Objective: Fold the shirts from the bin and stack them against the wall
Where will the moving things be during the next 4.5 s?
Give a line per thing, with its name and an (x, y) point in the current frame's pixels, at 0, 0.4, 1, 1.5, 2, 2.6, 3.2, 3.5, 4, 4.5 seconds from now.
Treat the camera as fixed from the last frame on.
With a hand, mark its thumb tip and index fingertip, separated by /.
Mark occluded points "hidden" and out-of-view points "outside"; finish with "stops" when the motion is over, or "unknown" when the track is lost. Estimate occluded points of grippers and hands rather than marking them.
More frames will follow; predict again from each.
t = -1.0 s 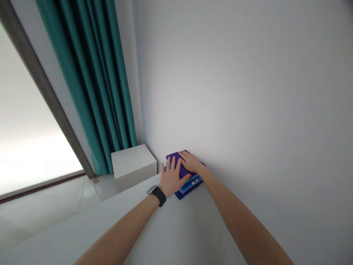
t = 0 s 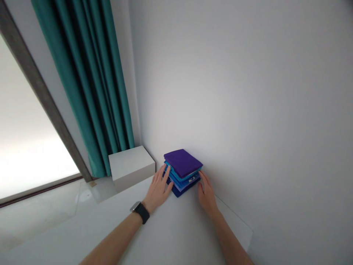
left hand: (171, 181)/(170, 166) (177, 195)/(179, 178) (169, 197)/(173, 193) (155, 209)/(160, 208) (110, 238)/(117, 236) outside outside outside unknown
right hand: (200, 182)/(198, 171) (198, 185)/(199, 173) (196, 187)/(197, 175) (175, 202)/(171, 190) (129, 231)/(118, 214) outside/(60, 264) outside outside unknown

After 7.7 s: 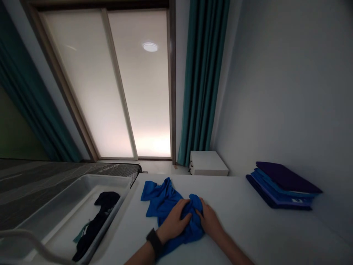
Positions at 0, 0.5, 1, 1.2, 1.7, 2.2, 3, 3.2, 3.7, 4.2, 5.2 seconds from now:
blue T-shirt with white logo and red star badge: (172, 208) (187, 217) (190, 221) (190, 221) (195, 226) (186, 226) (187, 218) (185, 214) (178, 208) (182, 212) (179, 212)
left hand: (190, 215)/(192, 202) (178, 205)/(178, 206) (161, 189)/(162, 197) (160, 189)/(161, 196) (182, 213)/(181, 203) (165, 193)/(166, 199) (198, 259)/(201, 237) (193, 238)/(194, 231) (166, 192)/(165, 199) (186, 223)/(189, 214) (168, 202)/(171, 194)
right hand: (195, 209)/(193, 198) (209, 204)/(209, 189) (208, 198)/(203, 192) (210, 198)/(204, 192) (210, 199)/(206, 193) (198, 219)/(195, 213) (210, 209)/(204, 204) (205, 211)/(198, 206) (215, 210)/(207, 204) (216, 211)/(205, 203) (213, 205)/(211, 206)

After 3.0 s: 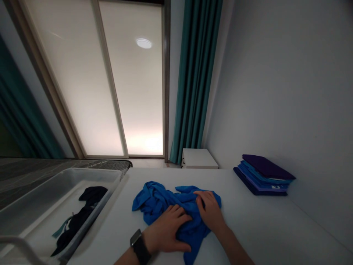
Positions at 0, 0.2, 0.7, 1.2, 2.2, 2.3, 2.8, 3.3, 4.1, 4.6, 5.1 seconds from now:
blue T-shirt with white logo and red star badge: (178, 204) (176, 201) (169, 196) (172, 198) (170, 199) (170, 196) (173, 199) (169, 199) (181, 181) (180, 179) (177, 178)
left hand: (187, 243)/(190, 223) (183, 225)/(184, 218) (157, 182)/(156, 189) (176, 209)/(179, 202) (158, 192)/(162, 184) (171, 203)/(176, 196) (169, 192)/(173, 191) (161, 209)/(162, 203) (176, 181)/(178, 178) (157, 176)/(161, 169) (150, 174)/(151, 166)
right hand: (200, 197)/(194, 193) (195, 199)/(189, 195) (204, 198)/(197, 193) (205, 198)/(195, 191) (202, 194)/(201, 195) (200, 196)/(197, 196) (196, 201)/(195, 191) (207, 197)/(200, 190) (194, 201)/(188, 196) (200, 193)/(194, 187) (192, 188)/(186, 183)

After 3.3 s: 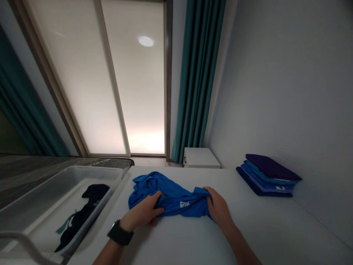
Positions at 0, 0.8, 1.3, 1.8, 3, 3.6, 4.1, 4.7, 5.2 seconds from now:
blue T-shirt with white logo and red star badge: (170, 198) (182, 179) (181, 177) (179, 177) (176, 181) (176, 188) (176, 189) (177, 207) (177, 206)
left hand: (162, 208)/(163, 202) (177, 180)/(179, 177) (158, 175)/(163, 167) (152, 172)/(153, 164) (151, 199)/(156, 188) (156, 189)/(162, 180) (162, 192)/(161, 181) (159, 221)/(160, 202) (171, 239)/(176, 211)
right hand: (209, 196)/(201, 190) (195, 200)/(189, 195) (202, 193)/(196, 186) (194, 187)/(188, 181) (205, 196)/(197, 190) (200, 190)/(192, 189) (187, 191)/(186, 182) (192, 217)/(189, 202) (187, 237)/(184, 210)

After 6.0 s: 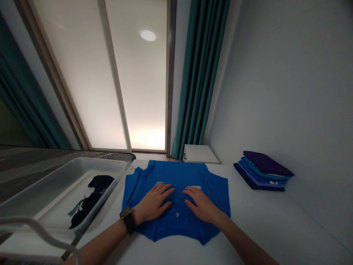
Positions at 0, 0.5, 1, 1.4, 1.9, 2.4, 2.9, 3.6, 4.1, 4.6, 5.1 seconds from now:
blue T-shirt with white logo and red star badge: (178, 198) (182, 202) (184, 205) (185, 202) (186, 199) (187, 200) (187, 200) (187, 199) (187, 199) (186, 200) (186, 202)
left hand: (171, 204)/(176, 191) (170, 189)/(171, 179) (172, 190)/(171, 180) (171, 190)/(171, 179) (168, 172)/(166, 166) (157, 167)/(156, 161) (157, 167)/(156, 163) (136, 178)/(138, 172) (160, 176)/(162, 169) (164, 178)/(164, 170) (159, 179)/(159, 171)
right hand: (186, 201)/(183, 192) (195, 191)/(193, 181) (188, 187)/(186, 178) (175, 181)/(174, 174) (175, 182)/(174, 175) unknown

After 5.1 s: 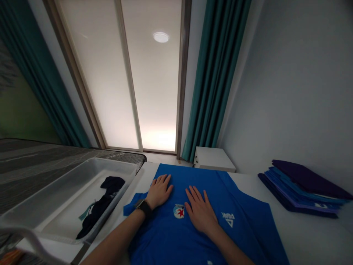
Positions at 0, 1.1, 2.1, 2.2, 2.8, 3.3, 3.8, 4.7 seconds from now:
blue T-shirt with white logo and red star badge: (201, 216) (199, 213) (199, 214) (199, 214) (199, 207) (199, 207) (199, 210) (198, 209)
left hand: (171, 185)/(171, 175) (158, 165)/(159, 163) (166, 176)/(163, 169) (166, 177)/(164, 169) (166, 177)/(164, 169) (170, 176)/(167, 169) (169, 176)/(166, 168) (198, 178)/(199, 172)

